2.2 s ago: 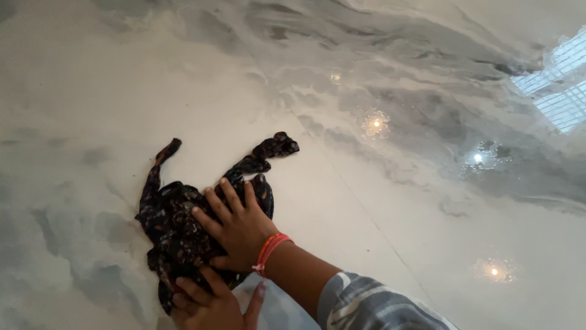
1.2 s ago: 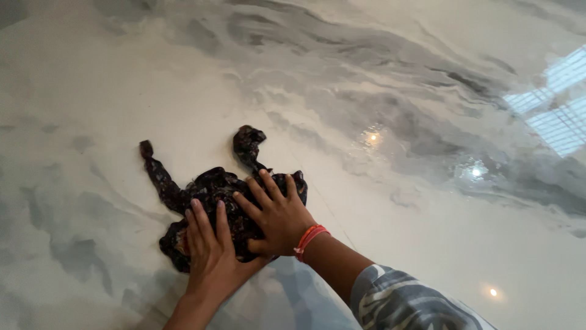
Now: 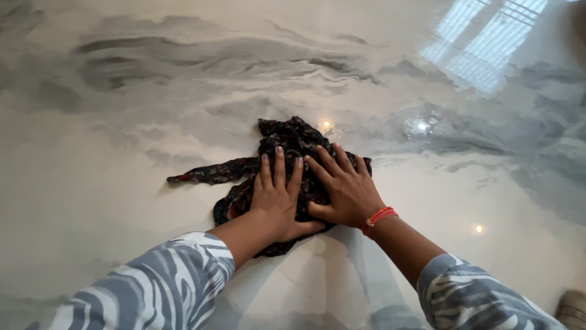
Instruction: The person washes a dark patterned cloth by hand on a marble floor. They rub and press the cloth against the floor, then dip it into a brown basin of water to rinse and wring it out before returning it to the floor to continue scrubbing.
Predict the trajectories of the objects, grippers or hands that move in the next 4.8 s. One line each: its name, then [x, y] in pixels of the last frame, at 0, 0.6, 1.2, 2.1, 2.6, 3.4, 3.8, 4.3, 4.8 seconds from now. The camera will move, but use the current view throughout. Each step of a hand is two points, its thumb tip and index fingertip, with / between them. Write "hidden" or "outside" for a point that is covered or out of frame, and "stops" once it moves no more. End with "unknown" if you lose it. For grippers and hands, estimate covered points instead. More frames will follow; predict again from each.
dark patterned cloth: [288, 179] [321, 165] [320, 159] [325, 156] [333, 157] [335, 156] [333, 154] [315, 161] [298, 157]
left hand: [320, 229]/[296, 159] [350, 208]/[333, 140] [325, 203]/[314, 158] [325, 200]/[320, 158] [335, 195]/[325, 155] [341, 198]/[330, 158] [339, 199]/[326, 159] [323, 199]/[301, 164] [345, 195]/[295, 168]
right hand: [311, 205]/[309, 157] [346, 184]/[346, 140] [340, 183]/[347, 151] [340, 181]/[355, 150] [344, 175]/[359, 143] [341, 174]/[362, 142] [337, 174]/[360, 141] [315, 178]/[337, 146] [310, 172]/[307, 135]

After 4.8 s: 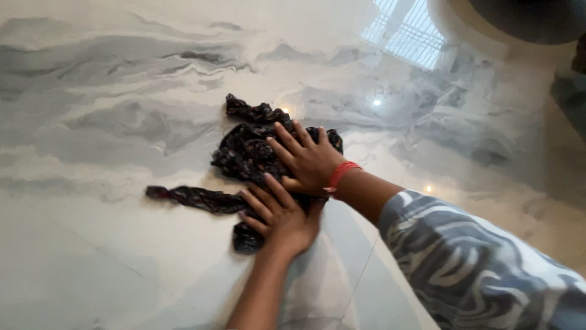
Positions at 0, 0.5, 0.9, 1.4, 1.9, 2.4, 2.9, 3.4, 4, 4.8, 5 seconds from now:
dark patterned cloth: [266, 165] [307, 154] [335, 145] [339, 167] [247, 180] [233, 191] [215, 236] [301, 249] [361, 283] [399, 304] [399, 305]
left hand: [325, 200]/[265, 177] [377, 201]/[310, 159] [368, 202]/[322, 146] [347, 227]/[321, 172] [267, 234]/[222, 188] [233, 223]/[211, 198] [302, 240]/[256, 200] [395, 282]/[366, 229] outside/[434, 271] outside/[492, 283] outside/[490, 281]
right hand: [281, 179]/[271, 138] [323, 165]/[321, 120] [333, 158]/[366, 118] [336, 188]/[371, 153] [245, 200]/[267, 157] [238, 214]/[252, 175] [303, 243]/[298, 211] [373, 261]/[380, 225] [436, 305]/[449, 269] [475, 309]/[496, 277] [472, 306]/[498, 275]

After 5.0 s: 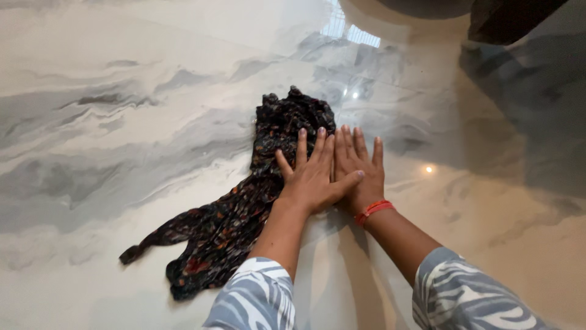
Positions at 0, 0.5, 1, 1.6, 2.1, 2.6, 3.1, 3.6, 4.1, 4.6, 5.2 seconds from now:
dark patterned cloth: [270, 179] [270, 179] [267, 176] [273, 155] [269, 164] [276, 177] [278, 170] [295, 171] [301, 173] [303, 154] [384, 128]
left hand: [362, 178]/[329, 134] [318, 208]/[307, 169] [273, 221]/[232, 195] [307, 196]/[259, 149] [295, 217]/[256, 154] [305, 240]/[270, 170] [307, 232]/[266, 163] [328, 230]/[283, 171] [321, 235]/[280, 172] [327, 202]/[279, 147] [410, 165]/[360, 118]
right hand: [331, 163]/[338, 130] [327, 162]/[331, 128] [312, 167]/[276, 143] [300, 168]/[269, 138] [295, 182]/[269, 146] [306, 210]/[284, 157] [298, 220]/[283, 154] [325, 227]/[295, 162] [315, 210]/[297, 161] [325, 175]/[310, 120] [409, 135]/[402, 87]

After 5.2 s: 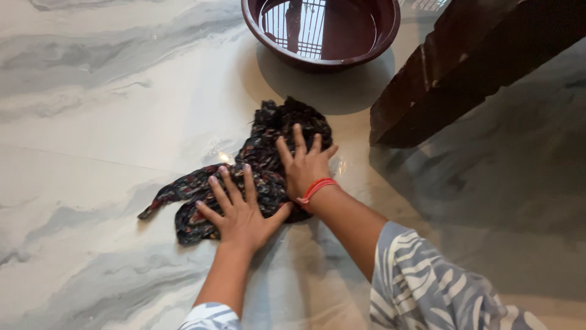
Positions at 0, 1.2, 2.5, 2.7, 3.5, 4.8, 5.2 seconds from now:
dark patterned cloth: [266, 174] [341, 165] [197, 160] [197, 162] [218, 166] [215, 150] [198, 148]
brown plastic basin: [320, 24] [320, 24] [320, 24] [320, 24] [320, 24] [301, 42] [274, 63]
left hand: [290, 208]/[243, 166] [348, 205]/[331, 154] [226, 198]/[177, 159] [227, 195]/[178, 159] [230, 197]/[186, 164] [230, 177]/[188, 145] [236, 160]/[177, 150]
right hand: [290, 180]/[281, 137] [365, 191]/[374, 164] [217, 166]/[197, 147] [224, 161]/[202, 137] [294, 68]/[307, 21] [286, 111]/[276, 96] [266, 135]/[252, 119]

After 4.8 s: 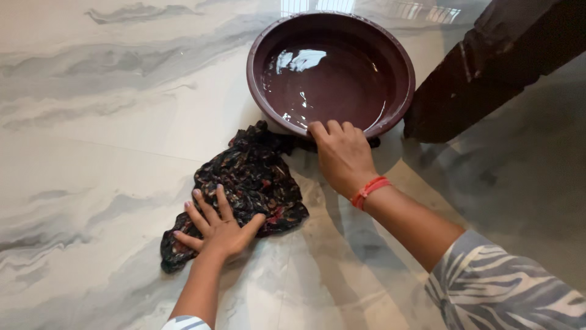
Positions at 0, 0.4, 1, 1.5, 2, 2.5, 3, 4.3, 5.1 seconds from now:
dark patterned cloth: [245, 191] [230, 190] [220, 194] [217, 212] [186, 234] [163, 250] [162, 296] [96, 295] [257, 171]
brown plastic basin: [331, 77] [310, 98] [294, 117] [306, 134] [308, 181] [320, 205] [370, 247] stops
left hand: [265, 218]/[217, 188] [274, 199]/[206, 195] [258, 217]/[211, 197] [221, 240]/[198, 226] [175, 245]/[152, 239] [137, 250]/[114, 238] [113, 299]/[82, 281] outside [258, 284]/[198, 258]
right hand: [326, 144]/[314, 130] [308, 170]/[293, 155] [290, 193]/[279, 175] [306, 219]/[292, 193] [305, 277]/[290, 251] [291, 312]/[308, 298] [254, 329]/[271, 271] [183, 306]/[195, 278] [312, 150]/[320, 80]

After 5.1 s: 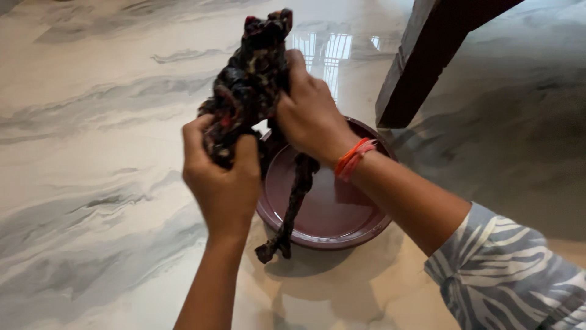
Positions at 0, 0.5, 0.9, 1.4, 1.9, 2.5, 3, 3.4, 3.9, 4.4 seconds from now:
dark patterned cloth: [249, 92] [334, 90] [344, 137] [337, 186] [337, 189] [336, 200] [343, 199] [355, 193] [335, 199] [323, 195]
left hand: [244, 135]/[220, 119] [337, 131]/[315, 112] [343, 166]/[327, 146] [341, 214]/[323, 194] [337, 211]/[322, 189] [339, 227]/[321, 200] [324, 203]/[316, 211] [317, 184]/[311, 177] [327, 214]/[318, 190] [337, 234]/[319, 204]
right hand: [279, 90]/[287, 60] [364, 78]/[365, 54] [367, 130]/[369, 110] [375, 176]/[369, 157] [340, 207]/[340, 183] [342, 223]/[348, 209] [358, 205]/[367, 203] [373, 160]/[388, 163] [337, 224]/[327, 182] [333, 235]/[328, 191]

